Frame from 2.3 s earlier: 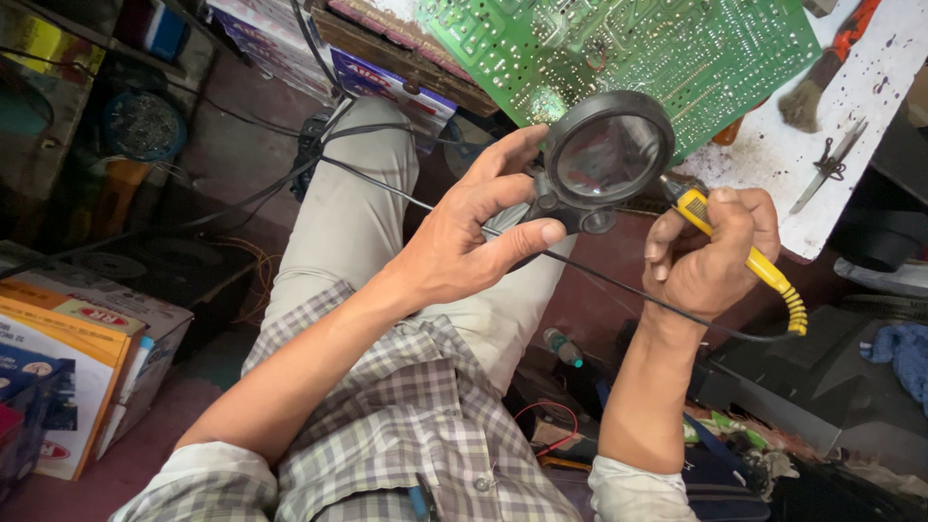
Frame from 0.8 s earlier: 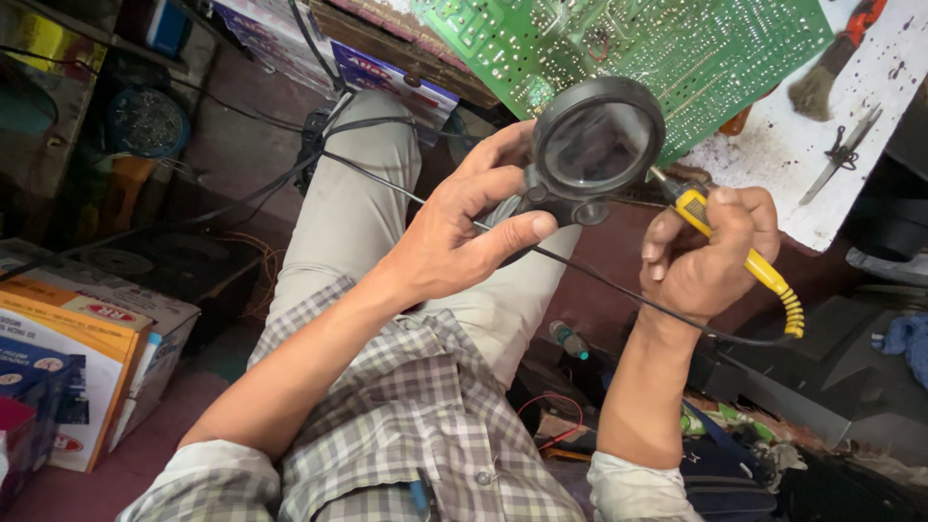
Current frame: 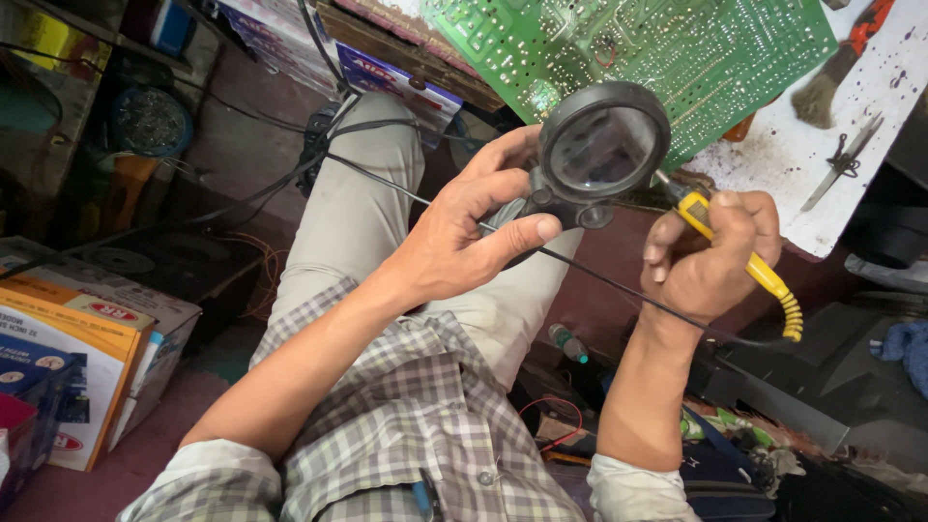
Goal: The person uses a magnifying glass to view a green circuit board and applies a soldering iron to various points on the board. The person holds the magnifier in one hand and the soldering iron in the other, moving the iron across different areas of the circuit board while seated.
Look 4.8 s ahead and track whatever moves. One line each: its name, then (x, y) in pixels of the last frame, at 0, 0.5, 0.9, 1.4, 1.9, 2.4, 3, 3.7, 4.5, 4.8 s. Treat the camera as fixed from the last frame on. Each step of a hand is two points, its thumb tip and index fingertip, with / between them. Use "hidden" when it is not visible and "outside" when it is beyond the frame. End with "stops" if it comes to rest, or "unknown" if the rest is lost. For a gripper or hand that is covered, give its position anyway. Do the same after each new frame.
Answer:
yellow soldering iron: (699, 213) (689, 207) (687, 207) (695, 214) (689, 206) (690, 191) (694, 184) (704, 180) (695, 189) (700, 182)
right hand: (733, 200)/(719, 212) (723, 194)/(710, 209) (721, 191)/(708, 209) (733, 200)/(717, 218) (724, 193)/(710, 208) (718, 179)/(702, 190) (725, 173)/(712, 175) (736, 167)/(725, 165) (729, 175)/(717, 186) (734, 167)/(720, 169)

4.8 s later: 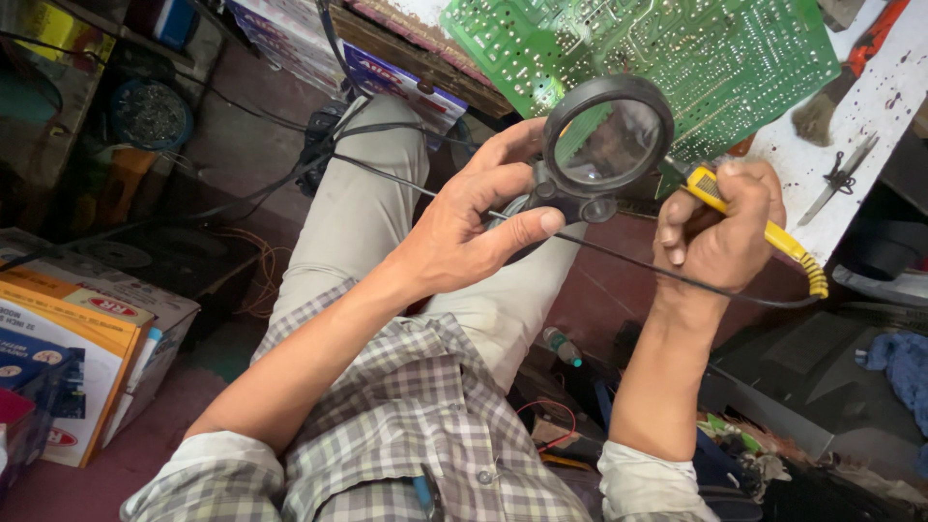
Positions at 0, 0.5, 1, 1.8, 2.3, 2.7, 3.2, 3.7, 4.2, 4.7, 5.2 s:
yellow soldering iron: (706, 187) (713, 192) (713, 190) (706, 188) (704, 184) (704, 182) (705, 203) (694, 197) (694, 203) (674, 215) (677, 218)
left hand: (554, 228)/(553, 205) (552, 228)/(567, 191) stops
right hand: (740, 173)/(726, 175) (748, 183)/(736, 186) (745, 181)/(734, 180) (741, 179)/(728, 179) (737, 171)/(723, 176) (735, 164)/(724, 175) (741, 191)/(729, 199) (726, 185)/(714, 192) (725, 190)/(716, 202) (710, 198)/(697, 215) (712, 202)/(699, 217)

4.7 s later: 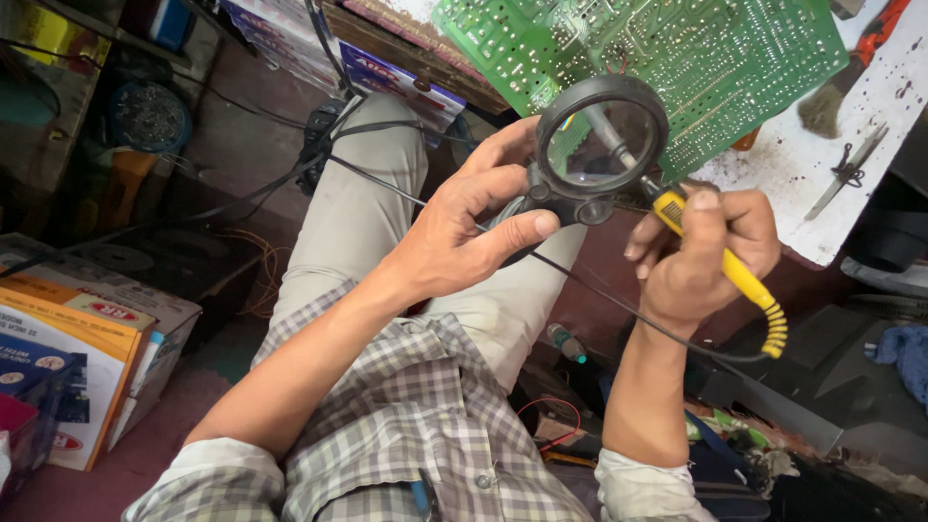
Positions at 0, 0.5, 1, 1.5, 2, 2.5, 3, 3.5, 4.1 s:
black magnifying glass: (586, 160) (586, 160) (588, 160) (589, 161) (589, 161) (588, 161) (589, 162) (575, 165) (463, 206)
yellow soldering iron: (674, 212) (677, 215) (680, 210) (684, 202) (678, 215) (643, 233) (648, 228) (706, 246) (718, 291)
left hand: (547, 229)/(564, 191) (548, 231)/(562, 195) (549, 231)/(565, 193) (551, 233)/(565, 195) (550, 231)/(569, 191) (548, 231)/(566, 189) (550, 232)/(566, 197) (542, 228)/(558, 194) (455, 241)/(471, 237)
right hand: (712, 194)/(698, 211) (714, 198)/(700, 214) (717, 194)/(701, 210) (714, 190)/(703, 184) (714, 199)/(698, 213) (676, 220)/(660, 230) (683, 220)/(666, 230) (752, 251)/(724, 243) (721, 301)/(704, 279)

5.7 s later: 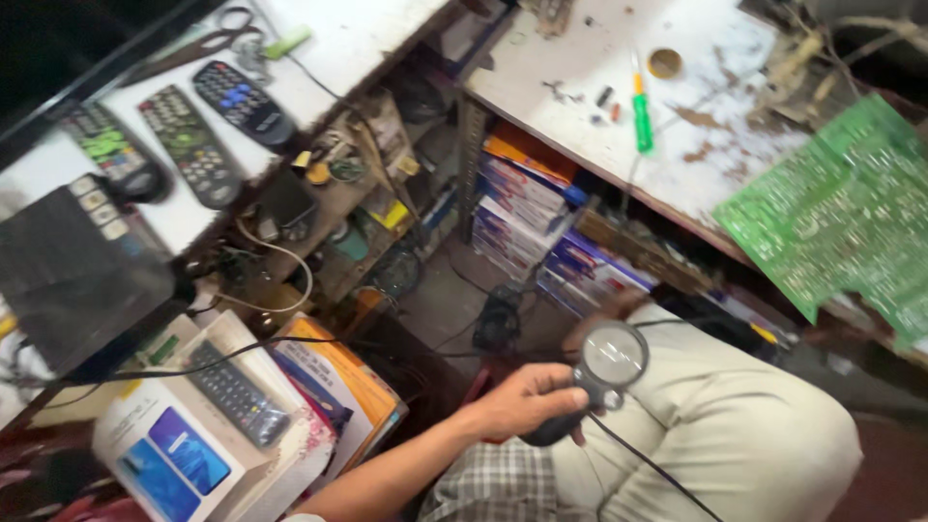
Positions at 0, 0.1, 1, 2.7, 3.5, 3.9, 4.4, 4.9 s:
black magnifying glass: (599, 377) (597, 364) (634, 286) (630, 289) (843, 312) stops
yellow soldering iron: hidden hidden (894, 405) (894, 191) outside (909, 399) (883, 384) (868, 384)
left hand: (582, 398)/(600, 401) (581, 387)/(600, 388) (630, 316)/(641, 306) (630, 321)/(636, 315) (819, 360)/(823, 330) stops

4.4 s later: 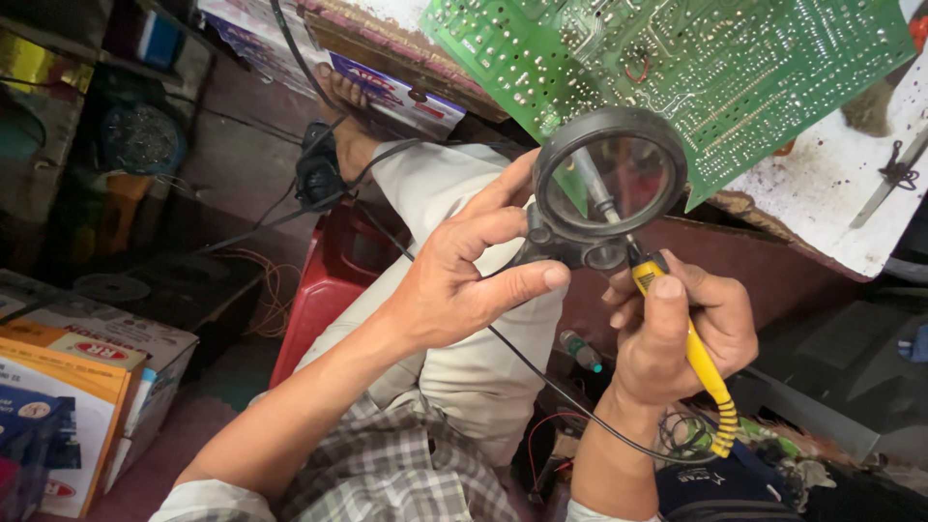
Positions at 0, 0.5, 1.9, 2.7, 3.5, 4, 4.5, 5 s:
yellow soldering iron: (650, 278) (628, 286) (669, 261) (671, 259) (676, 258) (671, 254) (688, 263) (674, 266)
right hand: (675, 277)/(663, 275) (648, 292)/(651, 280) (701, 257)/(678, 262) (703, 252)/(685, 256) (707, 252)/(686, 255) (704, 250)/(685, 249) (722, 262)/(705, 257) (710, 261)/(690, 265)

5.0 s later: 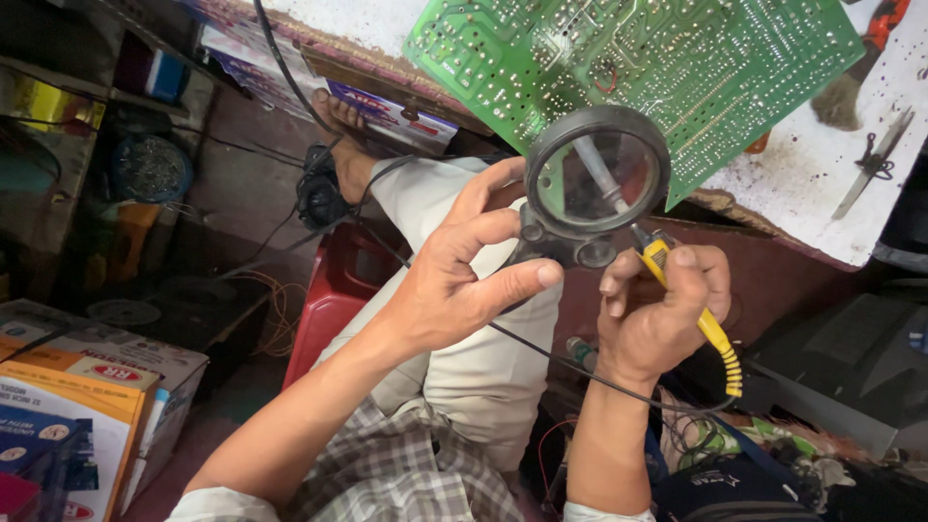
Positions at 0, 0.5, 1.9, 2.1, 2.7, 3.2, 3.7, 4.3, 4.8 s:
yellow soldering iron: (658, 261) (635, 265) (632, 270) (636, 270) (643, 266) (643, 266) (657, 271) (631, 267) (631, 267)
right hand: (692, 255)/(674, 259) (661, 265)/(649, 266) (657, 270)/(651, 264) (663, 273)/(656, 267) (673, 267)/(657, 268) (676, 267)/(656, 267) (689, 270)/(673, 278) (655, 268)/(649, 267) (653, 269)/(651, 263)

